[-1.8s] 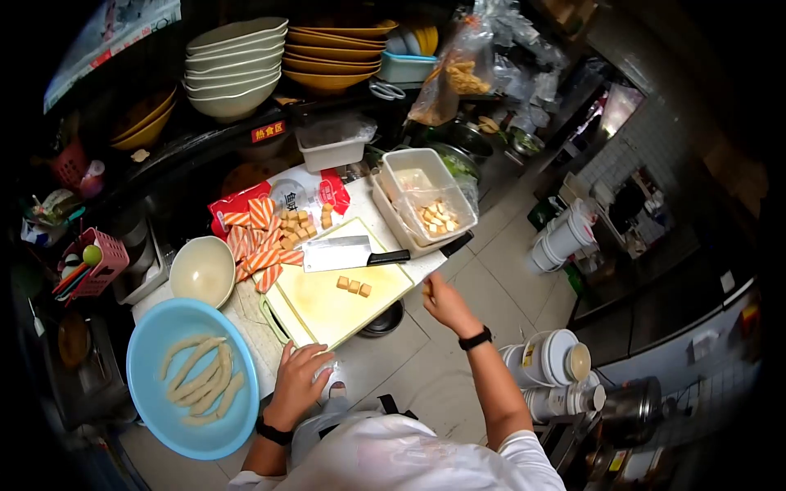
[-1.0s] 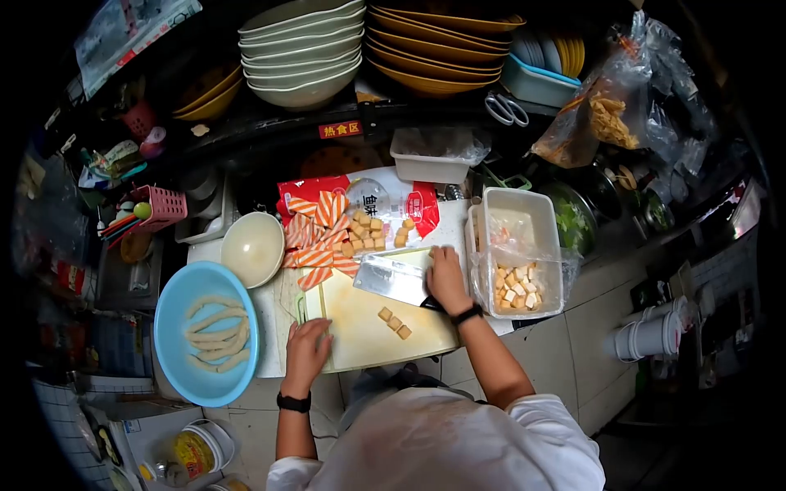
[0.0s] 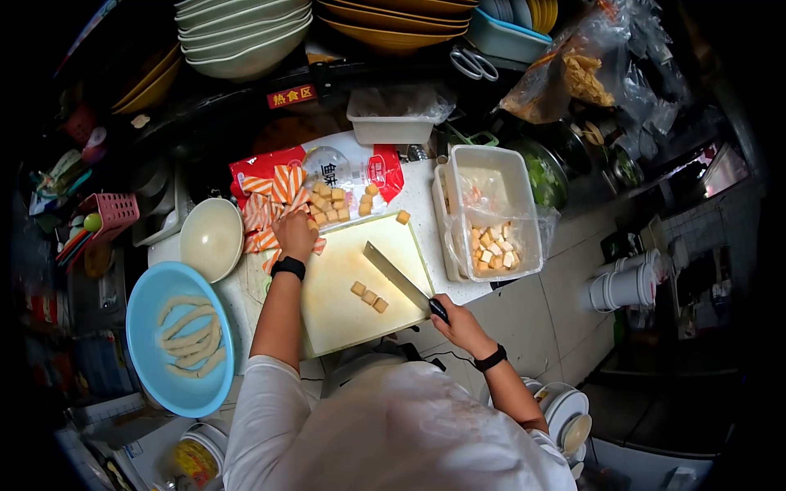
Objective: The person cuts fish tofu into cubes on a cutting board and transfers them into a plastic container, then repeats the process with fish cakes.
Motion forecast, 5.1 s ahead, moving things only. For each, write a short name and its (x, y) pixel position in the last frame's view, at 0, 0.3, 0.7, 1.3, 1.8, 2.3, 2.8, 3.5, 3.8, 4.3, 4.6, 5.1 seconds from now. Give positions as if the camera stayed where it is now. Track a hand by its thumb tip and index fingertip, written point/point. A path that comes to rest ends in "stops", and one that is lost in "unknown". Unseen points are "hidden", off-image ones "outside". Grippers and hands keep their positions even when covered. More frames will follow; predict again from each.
cleaver with black handle: (400, 280) (399, 277) (399, 276) (375, 285) (377, 281) (375, 287) (374, 286) (373, 289) (373, 286) (374, 287) (374, 286) (367, 287)
fish tofu cube: hidden hidden (335, 239) (346, 282) (338, 277) (348, 287) stops
left hand: (311, 230)/(306, 221) (311, 230)/(303, 217) (334, 247)/(329, 236) (344, 292)/(340, 281) (335, 281)/(332, 274) (344, 295)/(341, 284) (345, 296)/(342, 281) (347, 300)/(350, 289) (349, 300)/(349, 285) (347, 299)/(344, 295) (341, 291)/(344, 289) (341, 294)/(344, 291)
right hand: (434, 318)/(436, 303) (430, 315)/(437, 302) (428, 312)/(436, 303) (410, 316)/(417, 307) stops

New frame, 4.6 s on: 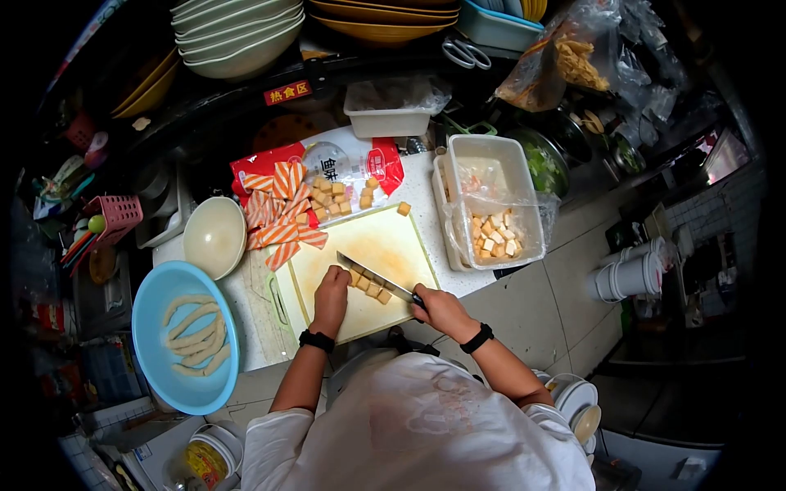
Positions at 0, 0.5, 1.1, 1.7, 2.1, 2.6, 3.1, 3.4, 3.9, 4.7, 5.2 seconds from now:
cleaver with black handle: (377, 277) (371, 279) (370, 276) (369, 275) (371, 274) (371, 272) (372, 281) (375, 282) (370, 281) (365, 273) (361, 278)
row of fish tofu cubes: (373, 290) (373, 290) (375, 290) (372, 289) (358, 281) (367, 287) stops
left hand: (343, 284)/(347, 282) (343, 287)/(347, 283) (366, 295)/(367, 291) (357, 297)/(359, 287) (383, 298)/(385, 295) (335, 286)/(330, 282) (345, 237)/(342, 233) (370, 237)/(367, 235) (366, 240)/(363, 239) (326, 250)/(322, 249) (345, 290)/(345, 287)

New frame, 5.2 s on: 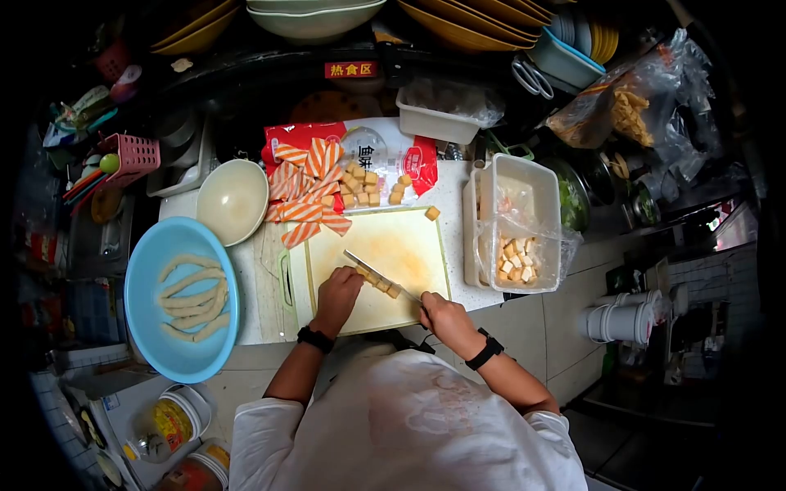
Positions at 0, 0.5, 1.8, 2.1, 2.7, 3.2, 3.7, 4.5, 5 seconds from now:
cleaver with black handle: (381, 275) (381, 279) (387, 282) (383, 280) (391, 260) (403, 249) (421, 247) (553, 253) (555, 252)
row of fish tofu cubes: (382, 285) (382, 285) (382, 285) (382, 285) (385, 268) (395, 260) (415, 256) (561, 266) (567, 274)
fish tofu cube: (361, 271) (364, 268) hidden hidden (367, 253) (379, 243) (399, 239) hidden hidden
left hand: (360, 283)/(361, 280) (359, 281)/(360, 278) (393, 241)/(389, 241) (386, 239)/(383, 238) (353, 228)/(349, 221) (352, 267)/(349, 265) (384, 253)/(384, 246) (542, 273)/(553, 266) (535, 284)/(547, 275)
right hand: (424, 310)/(430, 307) (425, 313)/(428, 311) (422, 311)/(426, 304) (417, 307)/(420, 301) (423, 295)/(430, 292) (433, 288)/(441, 283) (452, 290)/(458, 281) (579, 290)/(586, 285) (580, 287)/(587, 283)

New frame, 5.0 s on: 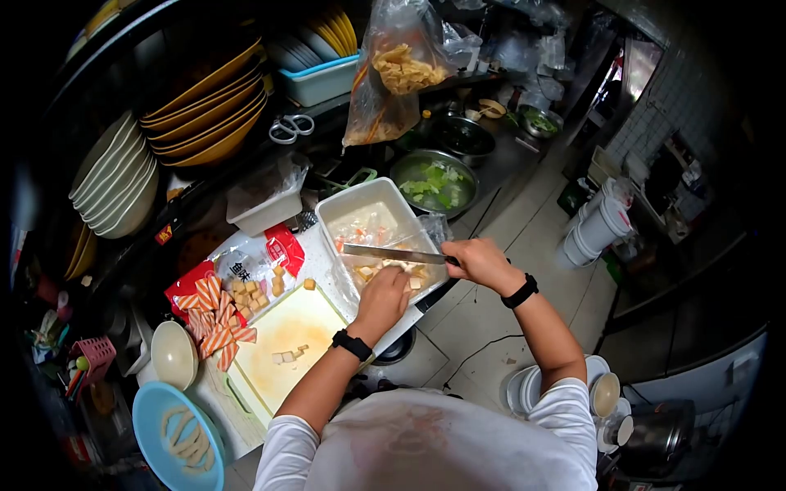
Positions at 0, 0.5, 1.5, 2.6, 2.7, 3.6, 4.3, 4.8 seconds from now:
cleaver with black handle: (395, 254) (409, 282) (359, 306) (303, 340) (307, 341) (376, 296) (439, 274) (329, 328)
bunch of fish tofu halves: (289, 355) (289, 355) (289, 355) (292, 348) (294, 351) (364, 303) hidden hidden
left hand: (405, 291)/(409, 277) (364, 305)/(365, 294) (247, 341)/(238, 327) (300, 358)/(285, 341) (304, 356)/(291, 339) (373, 313)/(365, 289) (259, 322)/(247, 304) (255, 358)/(246, 345)
right hand: (449, 264)/(453, 256) (463, 270)/(464, 269) (414, 339)/(422, 334) (325, 365)/(331, 366) (327, 365)/(333, 369) (402, 345)/(409, 333) (455, 327)/(461, 326) (361, 357)/(368, 346)

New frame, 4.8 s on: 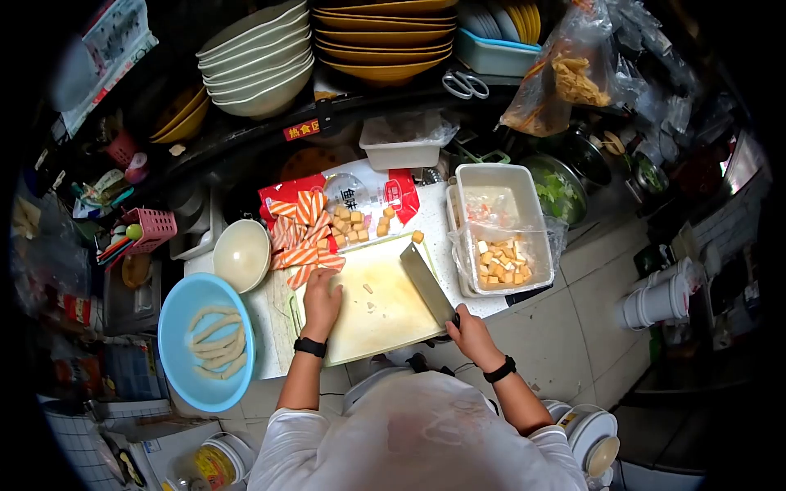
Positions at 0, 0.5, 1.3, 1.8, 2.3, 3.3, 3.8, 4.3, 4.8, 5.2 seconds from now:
cleaver with black handle: (429, 286) (427, 288) (438, 303) (427, 289) (426, 290) (429, 290) (424, 281) (429, 285) (428, 287) (404, 287)
handful of fish tofu cubes: (384, 221) (384, 221) (384, 221) (384, 221) (384, 221) (384, 221) (384, 221) (384, 217) (384, 213) (374, 301)
small fish tofu piece: (367, 288) (369, 288) (487, 243) hidden hidden hidden hidden hidden hidden hidden
left hand: (338, 288)/(335, 272) (365, 290)/(368, 283) (468, 260)/(475, 243) (345, 292)/(346, 287) (354, 304)/(353, 304) (99, 325)/(83, 312) (297, 262)/(301, 233) (385, 226)/(397, 207) (385, 221)/(390, 194) (381, 314)/(370, 275)
right hand: (448, 325)/(459, 316) (446, 325)/(457, 318) (444, 327)/(453, 319) (444, 326)/(455, 318) (446, 326)/(456, 316) (447, 321)/(456, 310) (440, 320)/(451, 313) (443, 325)/(454, 318) (444, 324)/(455, 318) (427, 322)/(436, 314)

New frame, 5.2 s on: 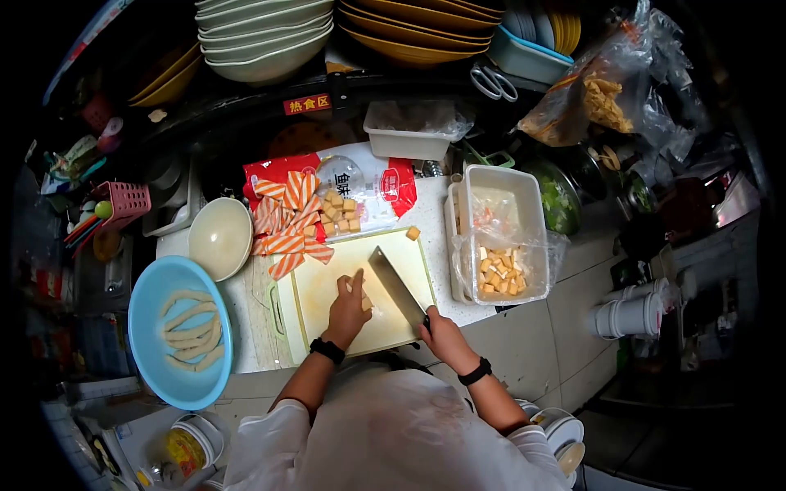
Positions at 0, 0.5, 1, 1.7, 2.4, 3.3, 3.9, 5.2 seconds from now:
cleaver with black handle: (398, 288) (371, 292) (400, 288) (394, 294) (380, 292) stops
fish tofu cube: hidden hidden hidden (352, 274) (358, 289) stops
left hand: (369, 312)/(360, 271) (369, 312)/(340, 276) (369, 293)/(345, 256) (348, 280)/(353, 265) (362, 306)/(355, 284) (371, 325)/(375, 317) (368, 329)/(373, 315) (372, 332)/(375, 316)
right hand: (420, 327)/(429, 320) (399, 329)/(409, 323) (423, 325)/(434, 318) (417, 331)/(427, 326) (408, 325)/(418, 319) (411, 327)/(417, 323) stops

